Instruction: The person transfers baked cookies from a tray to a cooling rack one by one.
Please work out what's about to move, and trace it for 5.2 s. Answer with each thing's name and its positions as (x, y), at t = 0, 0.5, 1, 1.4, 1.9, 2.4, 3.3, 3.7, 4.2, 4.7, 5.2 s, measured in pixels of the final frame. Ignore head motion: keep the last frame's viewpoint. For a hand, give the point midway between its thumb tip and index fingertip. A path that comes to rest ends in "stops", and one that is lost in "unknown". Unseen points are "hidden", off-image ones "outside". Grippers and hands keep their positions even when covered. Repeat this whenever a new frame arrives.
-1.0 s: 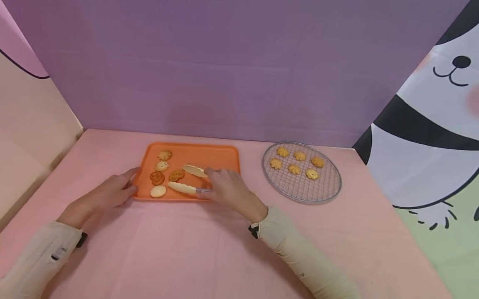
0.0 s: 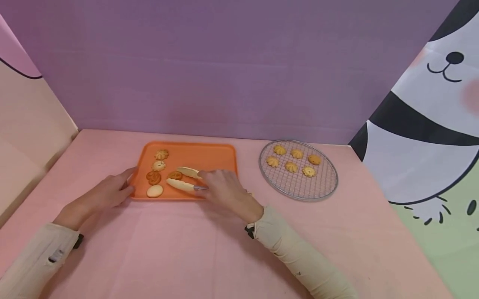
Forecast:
cream-tipped metal tongs: (201, 184) (202, 182) (215, 183) (225, 186) (236, 188) (254, 190) (287, 195) (300, 196) (314, 200) (328, 203) (336, 203)
golden pretzel-shaped cookie: (175, 176) (176, 174) (187, 174) (196, 176) (207, 177) (224, 177) (256, 178) (269, 178) (285, 182) (300, 182) (310, 183)
right hand: (208, 184) (210, 183) (224, 186) (232, 189) (243, 190) (259, 191) (293, 196) (305, 199) (319, 203) (332, 203) (341, 202)

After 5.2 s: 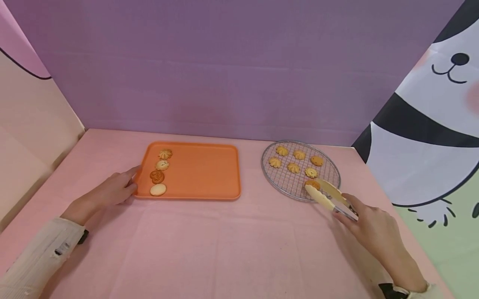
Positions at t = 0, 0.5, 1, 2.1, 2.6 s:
cream-tipped metal tongs: (339, 204) (338, 205) (339, 205) (315, 189) (280, 183)
right hand: (344, 203) (343, 205) (343, 206) (320, 191) (288, 184)

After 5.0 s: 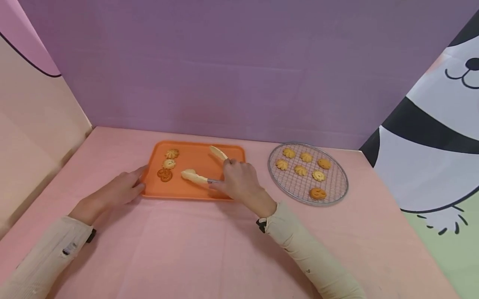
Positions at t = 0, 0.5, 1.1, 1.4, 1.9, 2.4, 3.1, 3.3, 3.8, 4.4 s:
cream-tipped metal tongs: (219, 172) (212, 181) (216, 178) (218, 177) (230, 173) (241, 180) (260, 190) (272, 191) (297, 193) (319, 194)
pale plain round cookie: (189, 173) (188, 174) (190, 173) (192, 174) (199, 171) (210, 176) (226, 184) (238, 183) (264, 182) (284, 180)
right hand: (228, 181) (222, 187) (224, 178) (226, 178) (237, 174) (249, 179) (267, 190) (279, 191) (303, 193) (323, 195)

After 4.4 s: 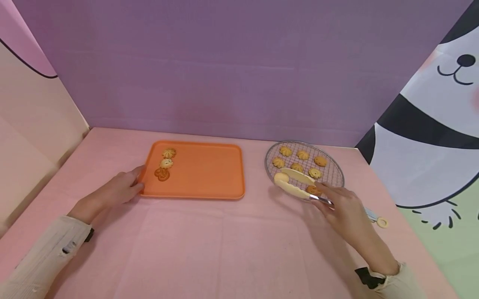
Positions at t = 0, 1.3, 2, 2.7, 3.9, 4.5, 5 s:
cream-tipped metal tongs: (314, 191) (355, 185) (358, 183) (359, 185) (331, 180) (312, 178) (295, 177)
pale plain round cookie: (281, 178) (326, 171) (332, 172) stops
right hand: (319, 192) (359, 186) (362, 186) (362, 186) (336, 181) (317, 179) (302, 177)

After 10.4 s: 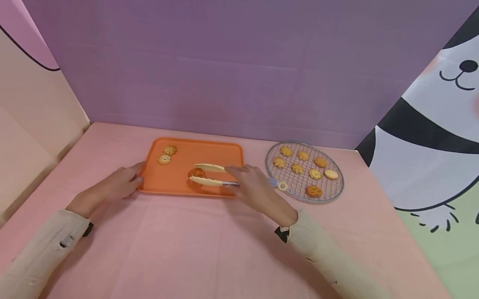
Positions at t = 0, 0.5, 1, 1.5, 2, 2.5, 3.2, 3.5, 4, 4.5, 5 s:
cream-tipped metal tongs: (226, 177) (240, 183) (257, 187) (279, 185) (300, 187) (318, 190) (323, 189) (322, 189) (321, 187) (312, 187) (295, 185)
dark brown pretzel-shaped cookie: (196, 174) (208, 179) (226, 180) (248, 174) (269, 172) (289, 175) (295, 176) stops
right hand: (234, 177) (247, 183) (264, 186) (285, 185) (305, 186) (322, 190) (327, 189) (326, 187) (326, 185) (316, 185) (298, 184)

